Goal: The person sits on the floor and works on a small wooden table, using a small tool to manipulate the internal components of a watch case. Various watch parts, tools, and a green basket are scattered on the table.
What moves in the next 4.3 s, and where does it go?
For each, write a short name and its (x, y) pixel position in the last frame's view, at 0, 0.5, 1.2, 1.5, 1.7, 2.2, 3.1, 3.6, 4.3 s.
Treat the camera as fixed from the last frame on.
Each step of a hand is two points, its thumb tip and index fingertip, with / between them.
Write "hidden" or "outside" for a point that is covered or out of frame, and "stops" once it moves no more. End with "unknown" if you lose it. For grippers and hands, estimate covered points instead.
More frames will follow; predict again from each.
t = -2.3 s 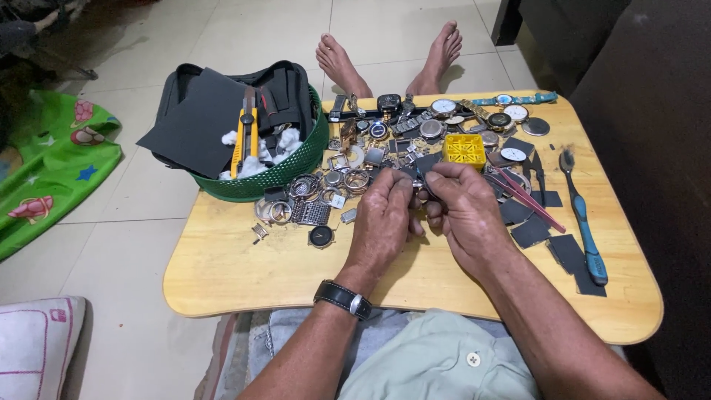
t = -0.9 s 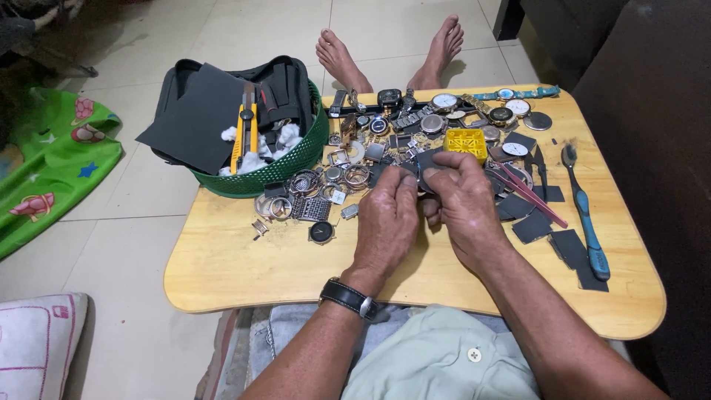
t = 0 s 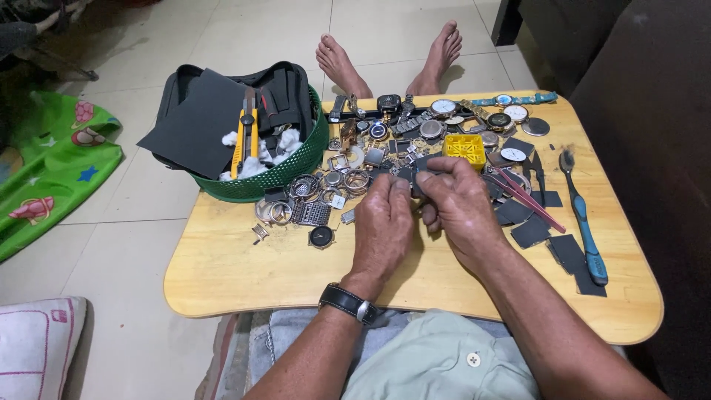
left hand: (395, 186)/(412, 194) (395, 182)/(410, 194) (404, 175)/(411, 194) (392, 169)/(406, 184) (390, 169)/(405, 186) (405, 184)/(418, 193) (401, 180)/(417, 196) stops

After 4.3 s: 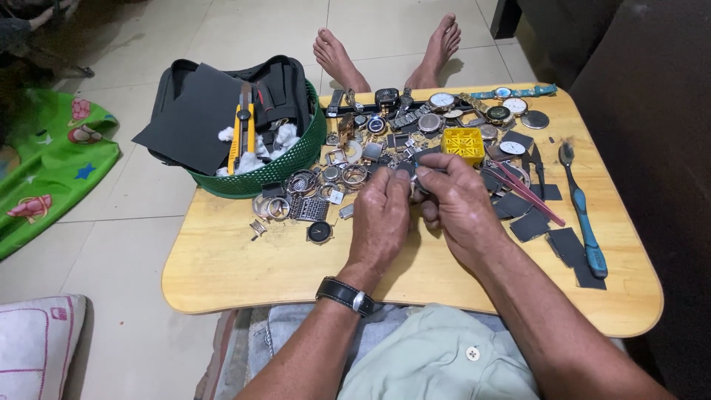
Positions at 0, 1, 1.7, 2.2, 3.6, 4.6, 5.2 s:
left hand: (398, 172)/(411, 192) (396, 164)/(406, 182) (400, 168)/(408, 179) (406, 169)/(413, 176) (397, 175)/(408, 183) (402, 181)/(414, 189) (402, 174)/(418, 180)
right hand: (422, 169)/(427, 159) (424, 163)/(433, 154) (431, 160)/(433, 157) (435, 160)/(437, 159) (426, 159)/(432, 154) (425, 165)/(432, 161) (433, 164)/(433, 160)

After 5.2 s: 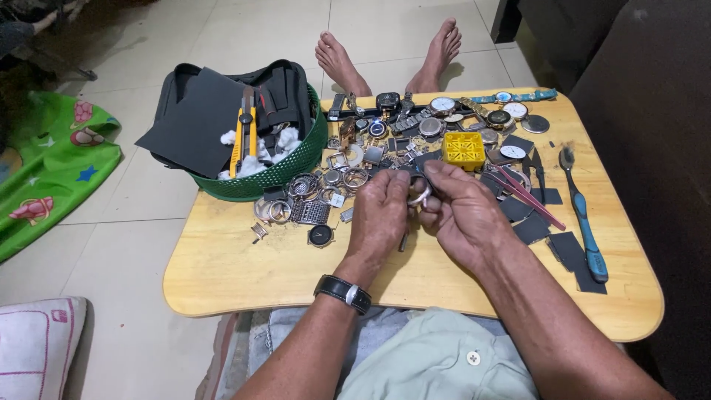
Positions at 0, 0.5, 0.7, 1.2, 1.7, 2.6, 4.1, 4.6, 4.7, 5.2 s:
silver ring-shaped watch case: (418, 190) (419, 192) (420, 192) (405, 190) (408, 193) (406, 195) (406, 191) (416, 201) stops
small dark sandpaper piece: (428, 176) (427, 179) (427, 177) (412, 185) (412, 183) (409, 185) (418, 190) (418, 176) (418, 176) (411, 179)
left hand: (400, 177)/(416, 183) (402, 177)/(413, 184) (403, 177)/(414, 183) (386, 173)/(394, 177) (395, 173)/(402, 183) (389, 175)/(404, 185) (387, 171)/(400, 185) (397, 171)/(409, 190) (395, 170)/(410, 190) (395, 171)/(405, 179)
right hand: (430, 168)/(431, 163) (429, 166)/(432, 162) (431, 166)/(433, 162) (414, 174)/(423, 167) (419, 173)/(426, 167) (414, 175)/(414, 172) (419, 180)/(421, 170) (424, 173)/(425, 167) (424, 174)/(425, 168) (418, 176)/(417, 170)

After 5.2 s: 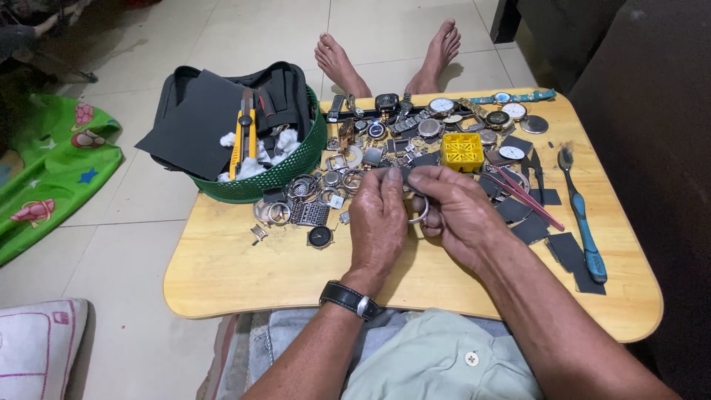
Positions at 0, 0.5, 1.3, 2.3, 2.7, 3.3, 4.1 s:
silver ring-shaped watch case: (413, 207) (410, 202) (405, 194) (402, 191) (412, 196) (416, 197) (405, 191)
left hand: (393, 172)/(404, 180) (387, 170)/(400, 180) (385, 167)/(399, 189) (384, 166)/(400, 191) (394, 169)/(404, 192) (401, 167)/(410, 194) (390, 168)/(394, 181)

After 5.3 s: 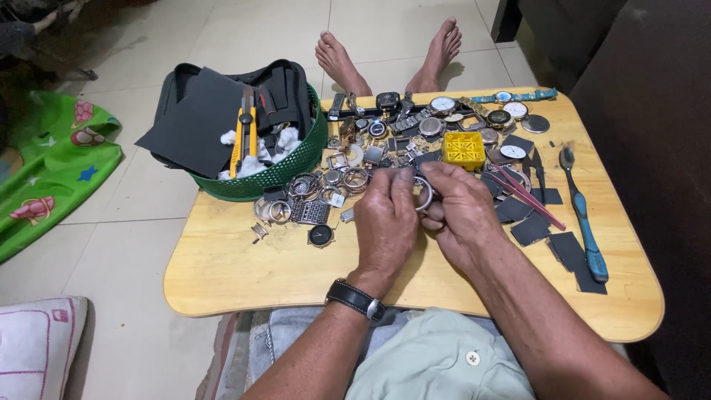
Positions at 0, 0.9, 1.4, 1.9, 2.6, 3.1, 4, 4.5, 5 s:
silver ring-shaped watch case: (419, 193) (414, 199) (408, 191) (403, 188) (397, 183) (408, 188) stops
left hand: (404, 170)/(414, 181) (399, 172)/(410, 186) (394, 168)/(398, 181) (388, 168)/(396, 179) (383, 164)/(392, 179) (403, 166)/(404, 183) (387, 162)/(390, 180) (393, 165)/(399, 182) (386, 168)/(395, 179)

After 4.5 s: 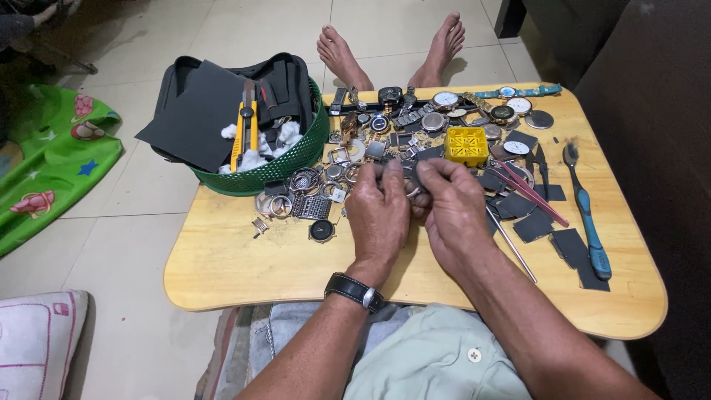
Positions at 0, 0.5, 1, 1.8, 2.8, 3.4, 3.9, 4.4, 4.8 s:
silver ring-shaped watch case: (409, 182) (404, 182) (408, 184) (405, 183) (406, 183) (408, 183) (412, 186) (411, 186) (421, 190)

